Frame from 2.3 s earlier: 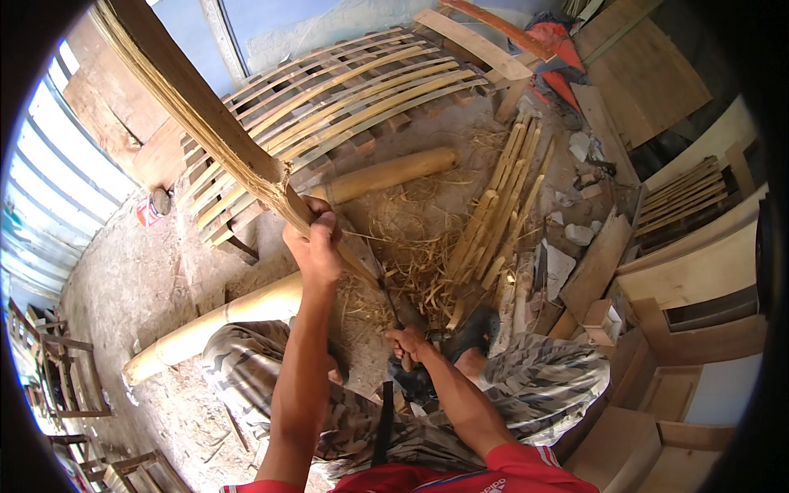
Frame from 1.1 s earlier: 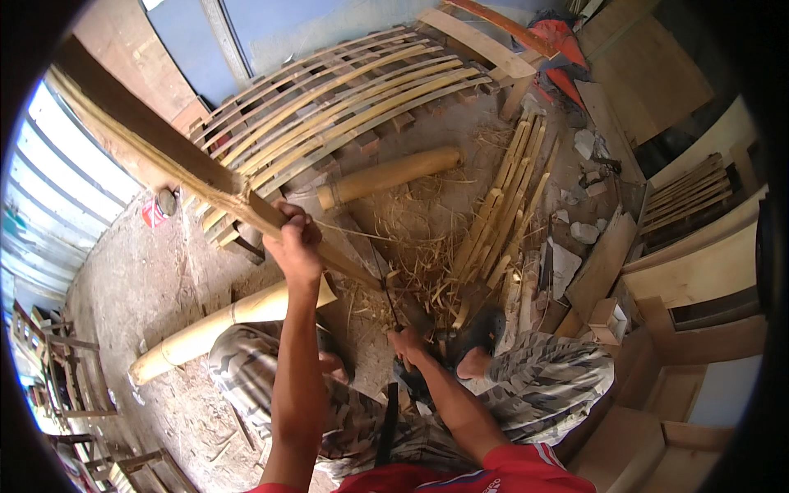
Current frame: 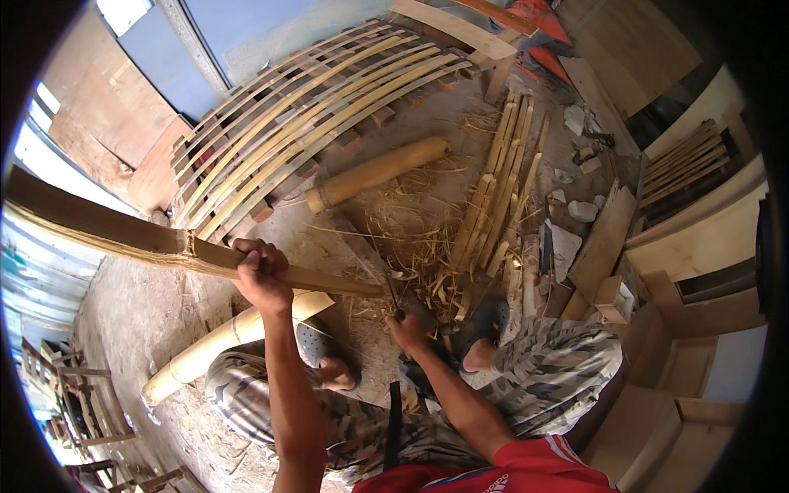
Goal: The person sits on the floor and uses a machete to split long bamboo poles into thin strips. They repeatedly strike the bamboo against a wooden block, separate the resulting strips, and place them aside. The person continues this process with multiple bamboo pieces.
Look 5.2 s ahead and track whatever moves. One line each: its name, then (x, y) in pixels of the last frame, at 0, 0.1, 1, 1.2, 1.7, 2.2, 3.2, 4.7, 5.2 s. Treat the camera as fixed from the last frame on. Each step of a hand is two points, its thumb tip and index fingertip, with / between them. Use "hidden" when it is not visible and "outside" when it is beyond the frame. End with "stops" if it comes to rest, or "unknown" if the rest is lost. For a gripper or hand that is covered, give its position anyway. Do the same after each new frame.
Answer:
long split bamboo strip: (212, 259) (217, 260) (218, 265) (220, 264) (223, 265) (215, 264) (212, 264) (243, 244) (253, 243)
machete: (387, 279) (392, 274) (410, 299) (409, 296) (381, 296) (362, 290) (327, 287) (393, 294) (388, 285)
left hand: (253, 252)/(257, 256) (253, 254)/(256, 256) (253, 254)/(259, 259) (256, 251)/(263, 255) (254, 266)/(259, 247) (246, 262)/(259, 252) (236, 267)/(259, 245) (270, 249)/(293, 232) (284, 240)/(304, 221)
right hand: (389, 319)/(400, 335) (395, 316)/(407, 332) (421, 338)/(428, 350) (422, 323)/(432, 335) (388, 338)/(400, 342) (378, 335)/(385, 340) (363, 334)/(372, 335) (387, 317)/(392, 336) (389, 326)/(399, 342)

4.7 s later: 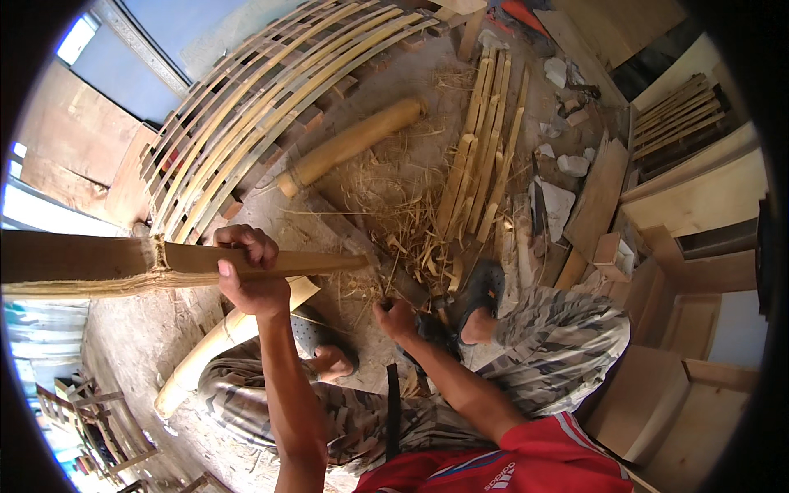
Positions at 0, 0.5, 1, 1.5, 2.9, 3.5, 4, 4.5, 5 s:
long split bamboo strip: (191, 264) (200, 261) (206, 254) (210, 253) (203, 278) (198, 280) (195, 275) (177, 283) (179, 291)
machete: (376, 274) (370, 265) (377, 250) (400, 243) (370, 269) (331, 274) (372, 266) (319, 269) (347, 280)
left hand: (218, 265)/(243, 238) (228, 254)/(253, 224) (236, 243)/(260, 213) (243, 240)/(264, 213) (238, 259)/(253, 228) (233, 263)/(248, 239) (233, 250)/(249, 230) (214, 264)/(227, 245) (215, 270)/(229, 250)
right hand: (372, 299)/(381, 318) (377, 308)/(390, 323) (376, 294)/(387, 312) (373, 293)/(381, 309) (380, 314)/(389, 324) (365, 312)/(375, 319) (378, 307)/(389, 317) (347, 315)/(359, 321) (365, 319)/(374, 326)

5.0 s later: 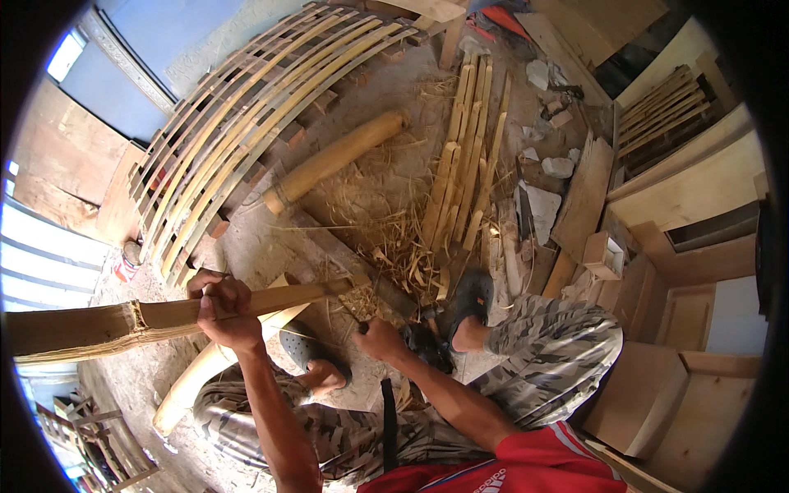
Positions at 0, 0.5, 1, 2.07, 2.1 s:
machete: (334, 296) (345, 292) (352, 287) (323, 293) (311, 289)
left hand: (200, 297)/(213, 276) (202, 298)/(213, 279) (202, 297)/(213, 277) (217, 302)/(226, 283) (214, 302)/(222, 283)

